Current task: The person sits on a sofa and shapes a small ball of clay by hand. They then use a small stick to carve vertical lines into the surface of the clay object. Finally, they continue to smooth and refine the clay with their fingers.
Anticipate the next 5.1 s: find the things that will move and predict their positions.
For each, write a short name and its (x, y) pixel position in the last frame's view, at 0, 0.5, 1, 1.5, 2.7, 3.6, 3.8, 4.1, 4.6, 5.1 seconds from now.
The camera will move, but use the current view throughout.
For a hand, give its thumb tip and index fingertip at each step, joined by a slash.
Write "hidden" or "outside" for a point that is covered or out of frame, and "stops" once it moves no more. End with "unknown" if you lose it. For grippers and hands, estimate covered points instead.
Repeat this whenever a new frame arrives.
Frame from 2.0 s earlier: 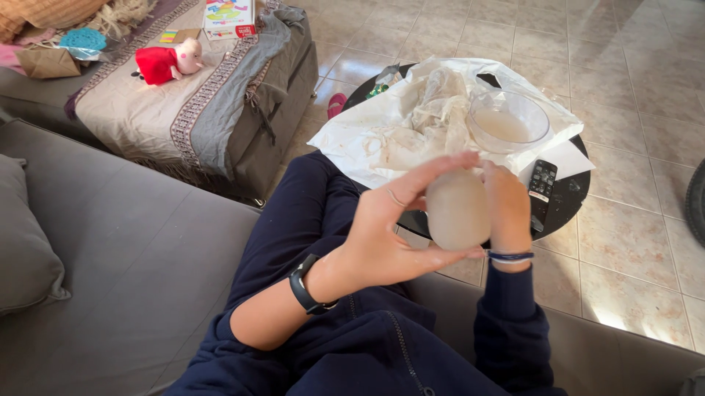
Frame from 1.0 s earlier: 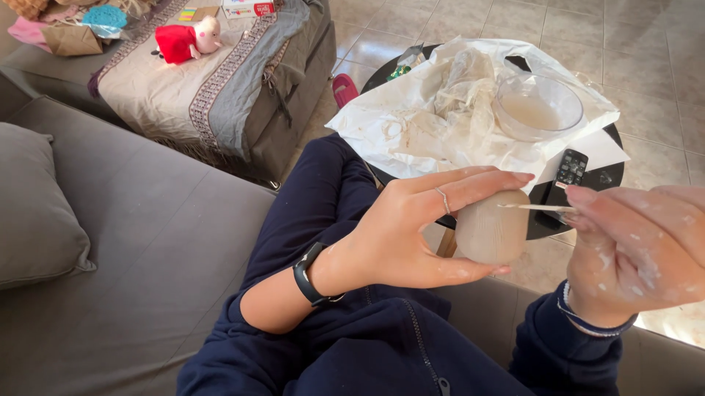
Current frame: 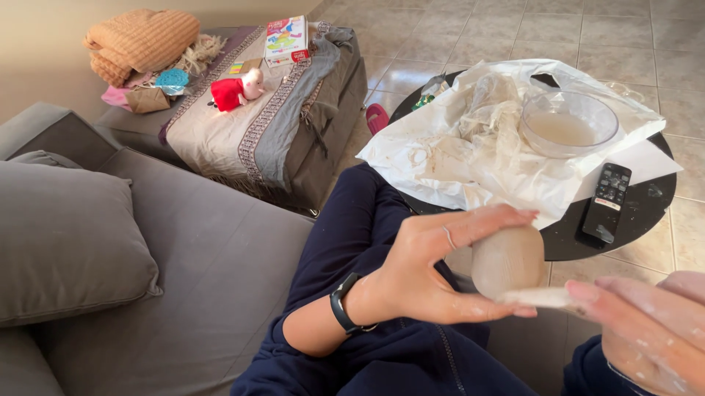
small rounded clay vase: (508, 260) (511, 266) (505, 263) (504, 264) (472, 266) (471, 268) (474, 267) (477, 267) (484, 207) (494, 210)
small wooden carving stick: (545, 297) (572, 266) (547, 276) (551, 297) (546, 263) (529, 290) (531, 302) (538, 328) (681, 241) (658, 225)
left hand: (514, 310)/(513, 220) (513, 319)/(513, 238) (515, 318)/(509, 237) (515, 322)/(506, 238) (487, 324)/(461, 236) (485, 328)/(468, 236) (478, 326)/(472, 235) (485, 331)/(484, 228) (477, 227)/(512, 184) (505, 240)/(513, 181)
right hand: (606, 301)/(586, 278) (607, 254)/(616, 248) (592, 270)/(592, 260) (613, 303)/(598, 284) (602, 252)/(604, 242) (602, 313)/(574, 276) (598, 307)/(575, 289) (589, 313)/(580, 304) (690, 252)/(689, 235) (670, 225)/(668, 210)

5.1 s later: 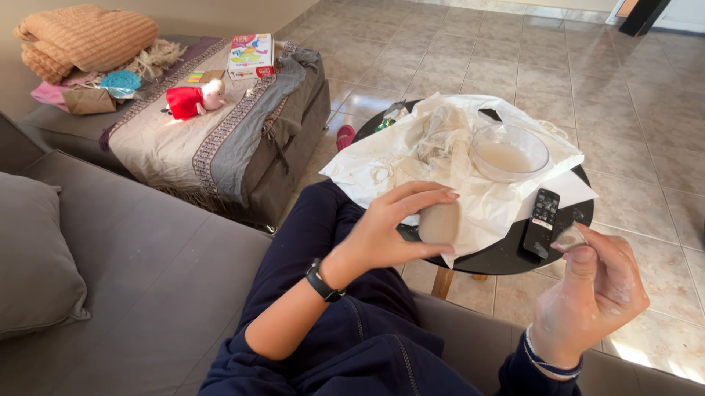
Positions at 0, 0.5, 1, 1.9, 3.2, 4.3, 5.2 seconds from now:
small rounded clay vase: (438, 223) (438, 260) (434, 266) (430, 290) (433, 278) (440, 260) (465, 236)
small wooden carving stick: (569, 239) (502, 260) (477, 271) (492, 281) (480, 269) (591, 282) (487, 206)
left hand: (448, 252)/(455, 197) (436, 314)/(441, 227) (441, 319)/(437, 228) (425, 350)/(426, 263) (426, 341)/(422, 246) (422, 305)/(441, 248) (467, 252)/(500, 216)
right hand: (578, 238)/(577, 226) (537, 279)/(535, 251) (519, 291)/(507, 264) (533, 276)/(525, 268) (514, 273)/(513, 262) (587, 288)/(598, 257) (510, 245)/(450, 232)

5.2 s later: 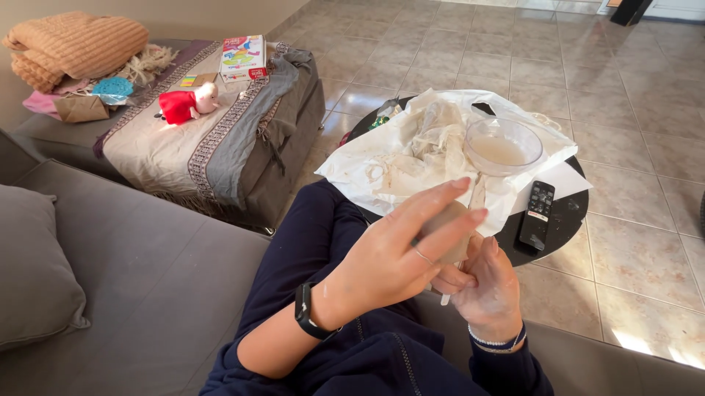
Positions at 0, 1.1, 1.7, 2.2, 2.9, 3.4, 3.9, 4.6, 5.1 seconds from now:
small rounded clay vase: (448, 233) (450, 225) (442, 245) (443, 253) (447, 251) (443, 239) (442, 239) (442, 260) (439, 255)
small wooden carving stick: (474, 204) (525, 272) (484, 232) (477, 236) (478, 247) (471, 270) (468, 290) (490, 238) (487, 250)
left hand: (451, 249)/(479, 213) (438, 249)/(461, 201) (439, 297)/(439, 213) (441, 304)/(442, 212) (448, 301)/(445, 210) (442, 291)/(440, 205) (440, 288)/(436, 204) (425, 313)/(437, 223) (432, 307)/(437, 211)
right hand: (496, 241)/(439, 230) (529, 291)/(494, 222) (493, 222)/(506, 219) (484, 234)/(504, 232) (491, 249)/(507, 239) (488, 269)/(502, 258) (488, 280)/(506, 270) (501, 232)/(496, 244) (491, 242)/(498, 251)

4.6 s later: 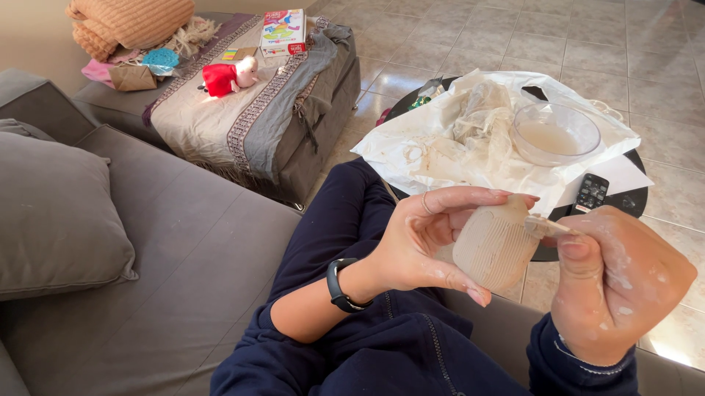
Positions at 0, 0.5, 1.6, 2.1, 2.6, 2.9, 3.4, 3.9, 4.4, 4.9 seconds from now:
small rounded clay vase: (496, 246) (493, 241) (489, 225) (485, 227) (492, 198) (490, 201) (510, 219) (503, 213) (501, 202) (507, 209)
small wooden carving stick: (551, 228) (545, 240) (509, 280) (594, 284) (612, 262) (612, 252) (599, 201) (606, 204) (578, 220) (572, 217)
left hand: (474, 298)/(493, 208) (481, 293)/(494, 196) (477, 283)/(486, 185) (455, 279)/(486, 183) (505, 238)/(489, 171) (505, 239)/(491, 173) (498, 253)/(530, 188) (505, 250)/(515, 180) (499, 225)/(462, 187) (494, 230)/(499, 183)
right hand: (567, 221)/(555, 235) (553, 231)/(555, 242) (523, 266)/(531, 267) (615, 276)/(574, 278) (634, 271)/(589, 272) (632, 257)/(588, 262) (602, 218)/(590, 191) (590, 214)/(570, 200) (573, 229)/(564, 199) (572, 225)/(556, 233)

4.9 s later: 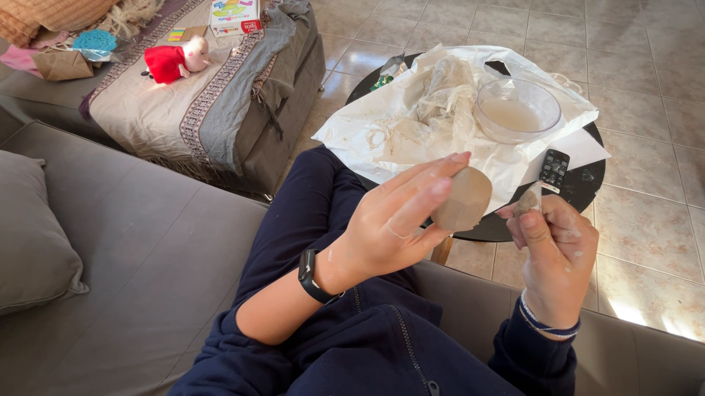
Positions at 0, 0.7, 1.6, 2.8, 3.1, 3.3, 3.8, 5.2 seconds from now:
small rounded clay vase: (462, 200) (461, 203) (459, 199) (431, 160) (432, 155) (440, 164) (438, 190) (434, 189)
small wooden carving stick: (529, 201) (535, 197) (536, 181) (564, 171) (547, 175) (549, 172) (543, 174) (455, 178)
left hand: (452, 221)/(448, 176) (441, 226)/(470, 178) (443, 224)/(467, 168) (442, 187)/(449, 145) (438, 181)/(453, 140) (441, 192)/(459, 154) (435, 201)/(461, 180) (456, 194)/(452, 195)
right hand: (529, 210)/(514, 218) (537, 200)/(505, 172) (535, 196)/(517, 204) (571, 180)/(533, 171) (553, 182)/(519, 178) (554, 178)/(518, 177) (549, 181)/(512, 176) (463, 203)/(469, 161)

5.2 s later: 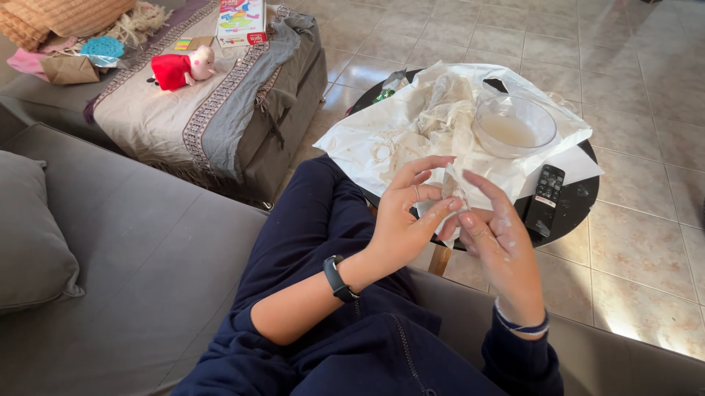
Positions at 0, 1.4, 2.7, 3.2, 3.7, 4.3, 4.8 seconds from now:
small wooden carving stick: (455, 191) (443, 193) (460, 171) (465, 173) (473, 176) stops
left hand: (455, 206)/(452, 208) (442, 184)/(438, 146) (427, 178)/(437, 176) (451, 211)/(448, 166) (456, 228)/(460, 172) (466, 231)/(452, 180) (457, 228)/(453, 183)
right hand: (462, 216)/(468, 174) (455, 212)/(444, 223) (474, 179)/(481, 164) (459, 216)/(450, 191) (460, 233)/(455, 224) (508, 202)/(503, 184) (518, 206)/(508, 192)

